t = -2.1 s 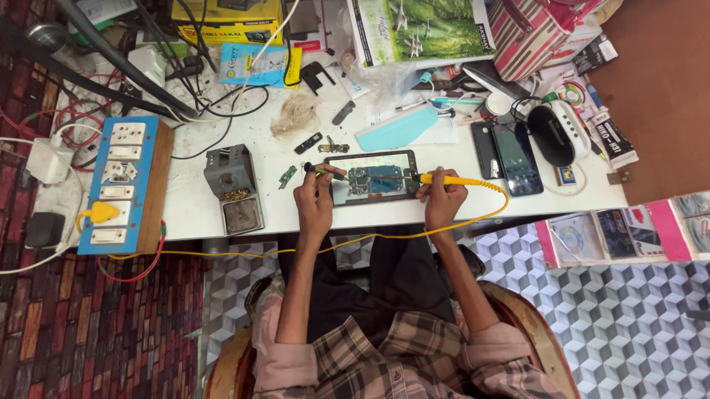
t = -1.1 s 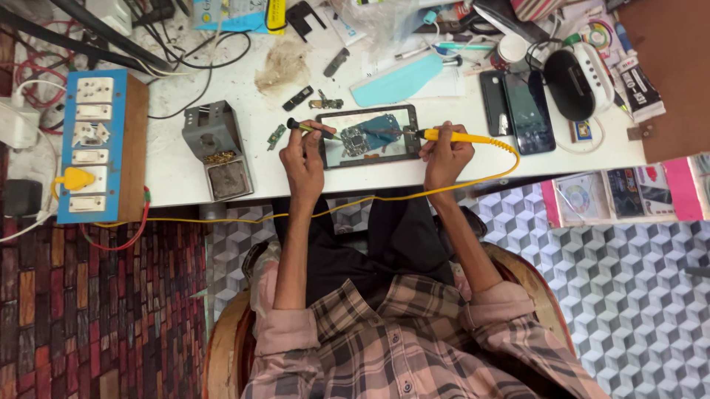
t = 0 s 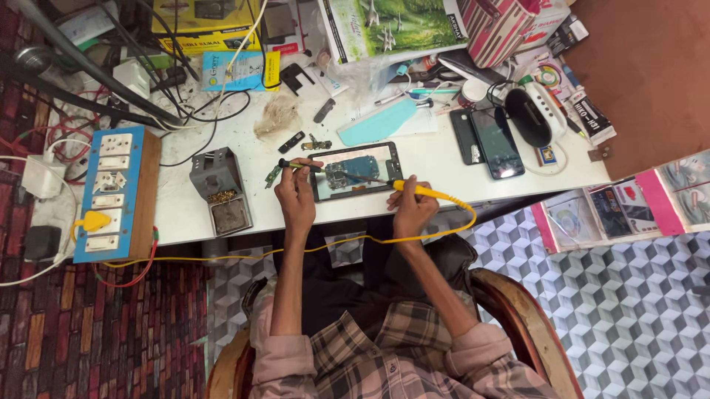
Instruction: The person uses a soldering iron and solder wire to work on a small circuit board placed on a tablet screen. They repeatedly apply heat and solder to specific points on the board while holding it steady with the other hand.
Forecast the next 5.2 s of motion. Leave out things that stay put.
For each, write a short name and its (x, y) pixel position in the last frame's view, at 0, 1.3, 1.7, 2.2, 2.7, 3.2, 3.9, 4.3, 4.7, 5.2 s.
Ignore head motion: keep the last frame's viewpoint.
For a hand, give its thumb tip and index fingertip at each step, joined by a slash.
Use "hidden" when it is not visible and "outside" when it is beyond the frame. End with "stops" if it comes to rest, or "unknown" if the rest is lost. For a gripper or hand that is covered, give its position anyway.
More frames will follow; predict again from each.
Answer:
yellow soldering iron: (408, 187) (419, 171) (419, 172) (423, 169) (422, 172) (423, 169) (408, 168) (403, 167) (399, 166) (371, 120)
right hand: (412, 177)/(403, 188) (431, 162)/(419, 170) (432, 160)/(420, 168) (435, 157)/(423, 168) (437, 160)/(423, 170) (435, 157)/(423, 165) (418, 153)/(407, 166) (413, 155)/(402, 166) (408, 153)/(401, 164) (356, 117)/(372, 131)

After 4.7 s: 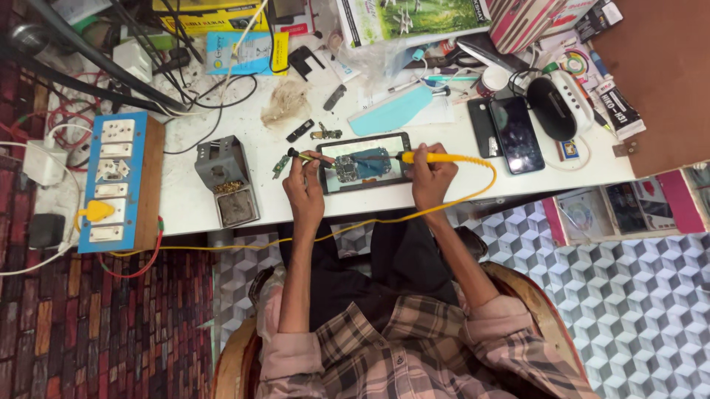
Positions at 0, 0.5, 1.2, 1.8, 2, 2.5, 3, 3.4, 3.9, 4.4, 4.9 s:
yellow soldering iron: (413, 157) (384, 109) (377, 106) (389, 113) (392, 125) (430, 152) (416, 158) stops
right hand: (422, 144)/(414, 155) (368, 106)/(385, 121) (361, 109)/(370, 119) (364, 123)/(382, 120) (371, 125)/(388, 127) (439, 139)/(437, 145) (423, 146)/(424, 155) (424, 146)/(425, 157) stops

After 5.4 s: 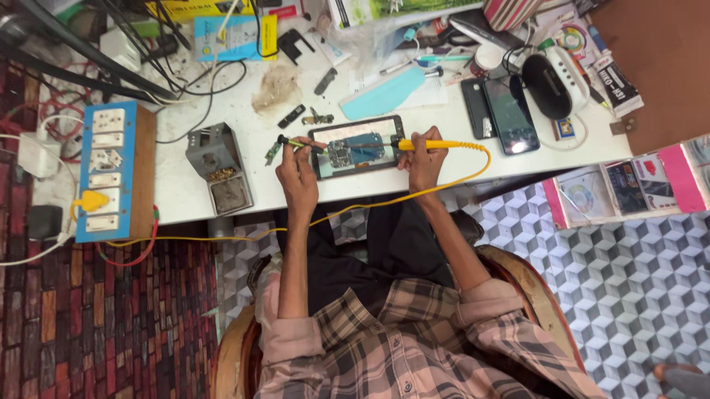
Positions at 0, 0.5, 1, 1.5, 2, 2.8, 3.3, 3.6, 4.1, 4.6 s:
yellow soldering iron: (409, 144) (409, 140) (410, 144) (411, 145) (417, 146) (411, 145) (408, 143) (393, 135) (395, 121) (409, 129)
right hand: (416, 130)/(420, 145) (418, 126)/(417, 141) (418, 129)/(419, 144) (418, 131)/(421, 147) (426, 131)/(428, 147) (421, 131)/(420, 146) (417, 128)/(419, 144) (393, 119)/(404, 137) (381, 113)/(394, 124) (417, 118)/(416, 126)

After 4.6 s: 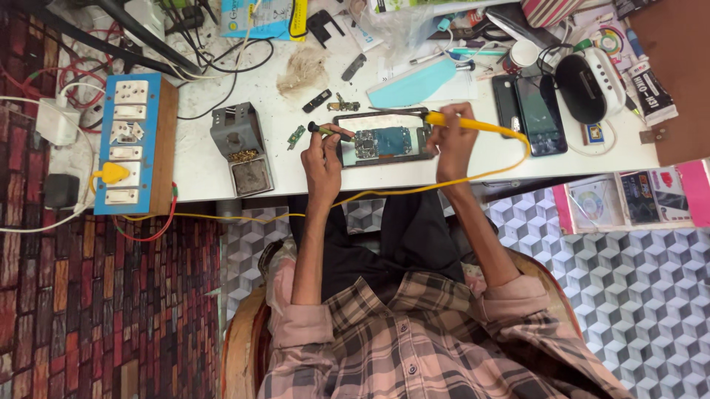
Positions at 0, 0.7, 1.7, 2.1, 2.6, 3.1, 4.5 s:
yellow soldering iron: (438, 119) (450, 134) (441, 137) (445, 136) (444, 137) (446, 138) (450, 130)
right hand: (449, 107)/(446, 116) (471, 122)/(454, 129) (454, 126)/(446, 136) (460, 128)/(450, 133) (459, 125)/(448, 134) (462, 125)/(450, 135) (471, 124)/(458, 127)

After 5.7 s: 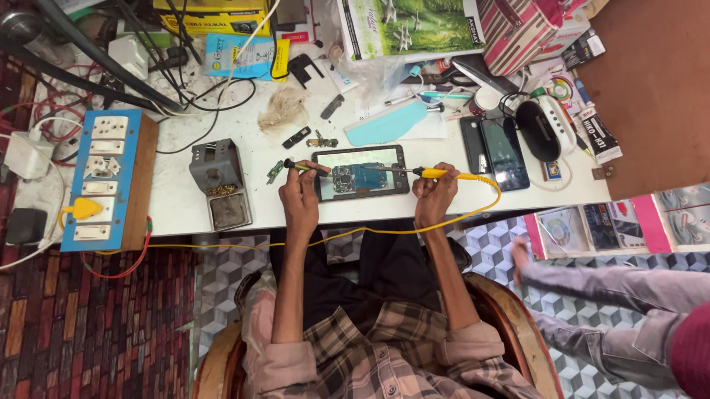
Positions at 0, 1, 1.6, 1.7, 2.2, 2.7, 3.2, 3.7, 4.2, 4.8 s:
yellow soldering iron: (434, 173) (426, 168) (424, 160) (423, 162) (418, 163) (420, 165) (420, 164) (424, 167) stops
right hand: (461, 172)/(435, 168) (443, 157)/(430, 164) (432, 158)/(425, 156) (430, 158)/(422, 154) (425, 159)/(420, 160) (427, 161)/(422, 163) (428, 158)/(422, 162) (433, 157)/(425, 161) (428, 161)/(422, 167) (430, 161)/(424, 169)

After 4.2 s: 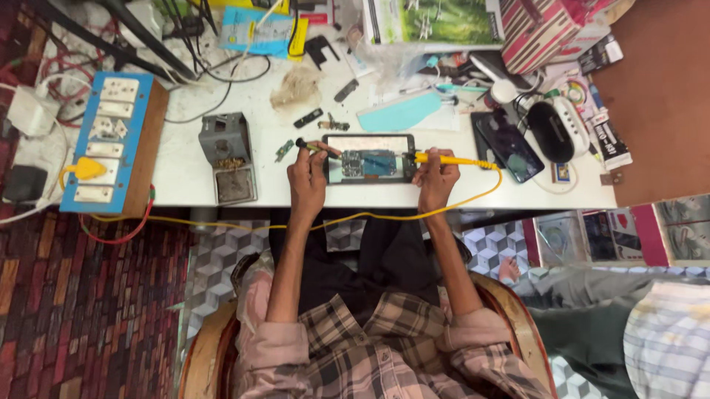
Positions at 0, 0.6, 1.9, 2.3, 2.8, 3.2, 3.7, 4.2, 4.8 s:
yellow soldering iron: (426, 158) (426, 158) (402, 156) (406, 155) (406, 154) (407, 161) (397, 146) (440, 180) (447, 186)
small green and black screwdriver: (316, 150) (316, 148) (319, 151) (315, 148) (310, 150) (312, 152) (314, 154) (311, 150) (345, 183)
left hand: (319, 149)/(328, 147) (320, 150)/(326, 148) (323, 151)/(333, 153) (318, 149)/(327, 149) (313, 150)/(320, 149) (314, 150)/(320, 150) (318, 154)/(325, 152) (316, 148)/(325, 148) (397, 193)/(387, 192)
right hand: (435, 149)/(428, 155) (436, 150)/(429, 158) (390, 144)/(400, 157) (396, 141)/(406, 161) (402, 138)/(412, 162) (405, 143)/(407, 164) (388, 132)/(399, 151) (454, 171)/(441, 181) (468, 181)/(451, 184)

